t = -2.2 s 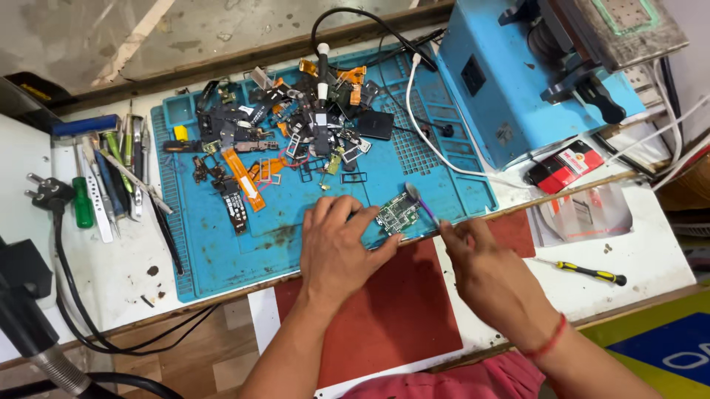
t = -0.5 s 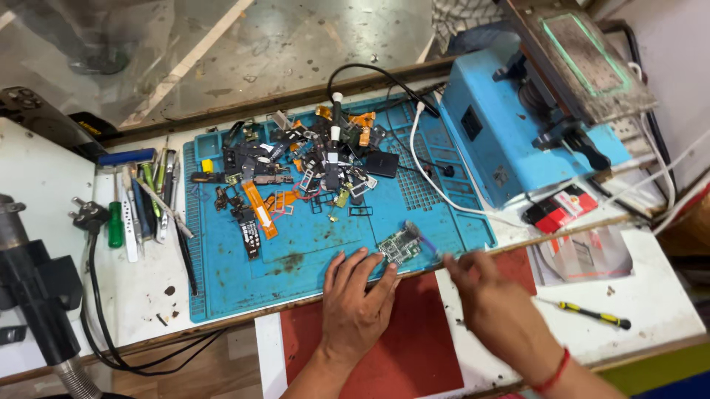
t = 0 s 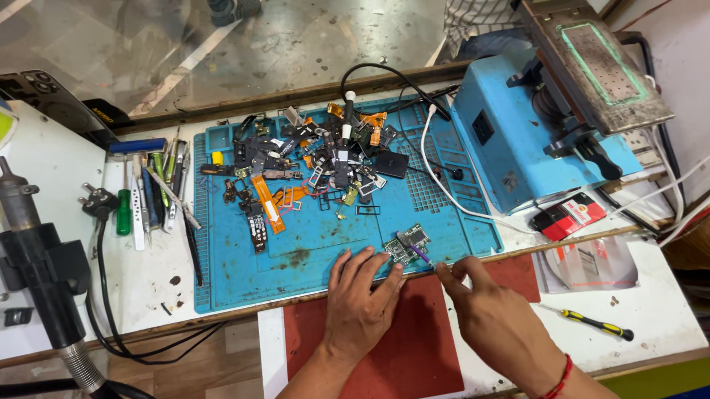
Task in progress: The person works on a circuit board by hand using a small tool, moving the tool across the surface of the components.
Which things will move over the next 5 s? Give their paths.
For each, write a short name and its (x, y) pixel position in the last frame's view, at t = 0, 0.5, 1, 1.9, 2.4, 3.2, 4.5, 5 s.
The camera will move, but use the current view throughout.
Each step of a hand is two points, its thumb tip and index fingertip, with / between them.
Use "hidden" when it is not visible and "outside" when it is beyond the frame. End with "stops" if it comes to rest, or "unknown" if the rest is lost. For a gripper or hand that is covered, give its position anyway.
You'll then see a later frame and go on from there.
purple toothbrush: (432, 264) (443, 263) (436, 265) (428, 293) (448, 276) (437, 252) (446, 275) (431, 273)
right hand: (466, 298)/(436, 263) (473, 302)/(450, 263) (472, 302)/(447, 270) (462, 329)/(438, 299) (471, 325)/(458, 285) (458, 288)/(449, 265) (476, 324)/(457, 280) (465, 310)/(440, 269)

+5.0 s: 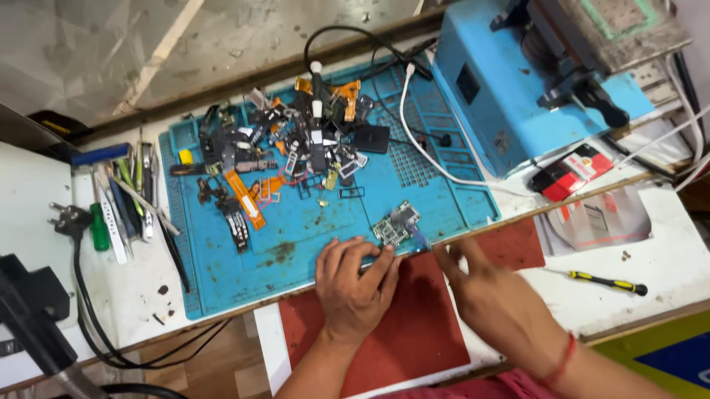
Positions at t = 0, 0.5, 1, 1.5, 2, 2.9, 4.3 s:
purple toothbrush: (429, 247) (434, 241) (418, 252) (433, 252) (433, 265) (430, 265) (429, 224)
left hand: (399, 258)/(393, 248) (395, 262)/(392, 251) (395, 260)/(395, 248) (395, 260)/(396, 247) (393, 257)/(394, 248) (395, 258)/(394, 250) (400, 245)/(380, 215)
right hand: (467, 283)/(439, 242) (471, 276)/(439, 238) (454, 288)/(426, 253) (476, 291)/(443, 255) (472, 302)/(443, 263) (470, 303)/(439, 266) (453, 257)/(430, 216)

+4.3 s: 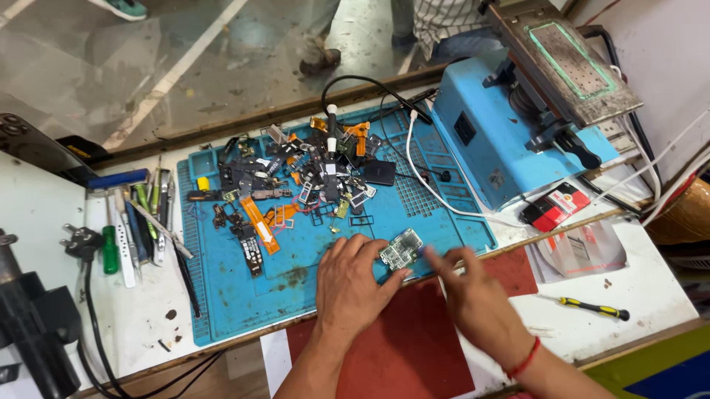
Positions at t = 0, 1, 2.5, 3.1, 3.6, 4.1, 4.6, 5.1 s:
small green circuit board: (402, 249) (401, 251) (400, 244) (407, 245) (416, 250) stops
purple toothbrush: (427, 254) (419, 275) (425, 253) (422, 263) (456, 274) (413, 244) (429, 258) (427, 248)
left hand: (404, 273)/(384, 246) (405, 278)/(385, 244) (400, 279)/(378, 235) (398, 273)/(382, 231) (409, 266)/(392, 238) (417, 276)/(397, 240) (415, 274)/(389, 247) (414, 275)/(388, 251)
right hand: (451, 285)/(427, 247) (441, 300)/(416, 265) (451, 274)/(417, 244) (454, 284)/(418, 257) (462, 282)/(441, 255) (449, 277)/(415, 242) (470, 301)/(426, 256) (462, 270)/(428, 245)

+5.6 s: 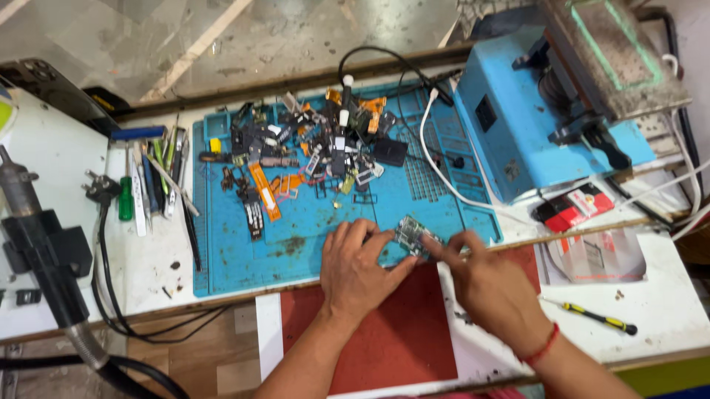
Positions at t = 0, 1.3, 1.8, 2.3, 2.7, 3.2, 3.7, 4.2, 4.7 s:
small green circuit board: (417, 237) (406, 233) stops
purple toothbrush: (428, 242) (414, 255) (416, 253) (428, 229) (414, 247) (411, 252) (417, 251) (397, 235) (420, 246)
left hand: (414, 261)/(391, 235) (408, 258)/(386, 214) (407, 259)/(388, 217) (403, 260)/(387, 220) (404, 258)/(388, 218) (403, 259)/(387, 215) (400, 262)/(384, 215) stops
right hand: (456, 268)/(424, 236) (438, 285)/(412, 255) (440, 288)/(414, 251) (459, 264)/(433, 224) (440, 279)/(414, 245) (441, 282)/(412, 252) (451, 290)/(418, 248) (416, 273)/(402, 239) (457, 272)/(421, 240)

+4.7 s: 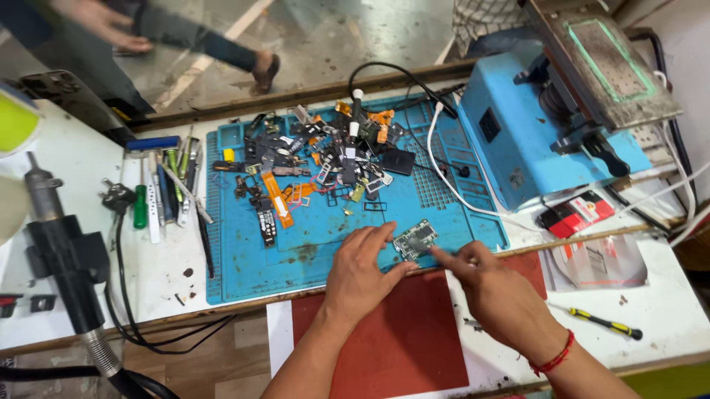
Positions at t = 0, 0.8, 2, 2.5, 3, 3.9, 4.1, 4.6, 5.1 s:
purple toothbrush: (430, 250) (414, 254) (417, 238) (417, 255) (410, 243) (432, 228) (444, 253) (452, 248) (437, 230)
left hand: (412, 267)/(394, 224) (413, 283)/(411, 260) (409, 277)/(409, 259) (410, 277)/(407, 258) (410, 278)/(404, 260) (411, 256)/(395, 225) (417, 259)/(402, 231) (415, 255)/(395, 228) (414, 258)/(394, 232)
right hand: (467, 276)/(431, 245) (447, 281)/(415, 250) (442, 270)/(419, 237) (449, 287)/(419, 253) (436, 276)/(414, 243) (470, 273)/(439, 234) (475, 291)/(444, 247) (470, 280)/(457, 248) (468, 263)/(445, 231)

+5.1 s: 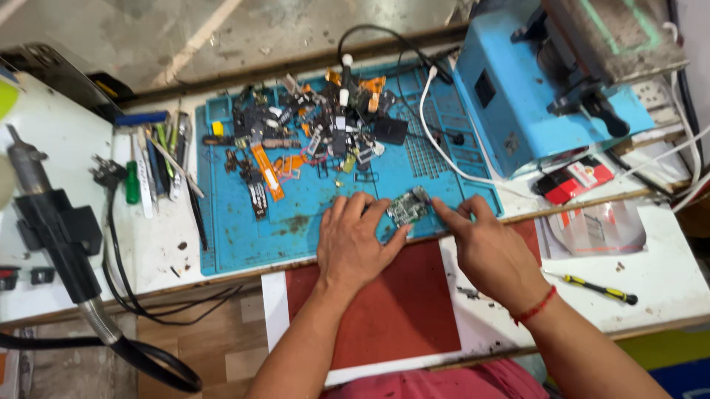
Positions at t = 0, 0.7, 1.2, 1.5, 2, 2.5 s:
purple toothbrush: (430, 202) (420, 215) (429, 200) (427, 200) (425, 208) (430, 213)
right hand: (462, 234)/(438, 202) (449, 243)/(423, 214) (459, 228)/(435, 198) (461, 231)/(430, 197) (456, 236)/(426, 203) (463, 240)/(433, 210)

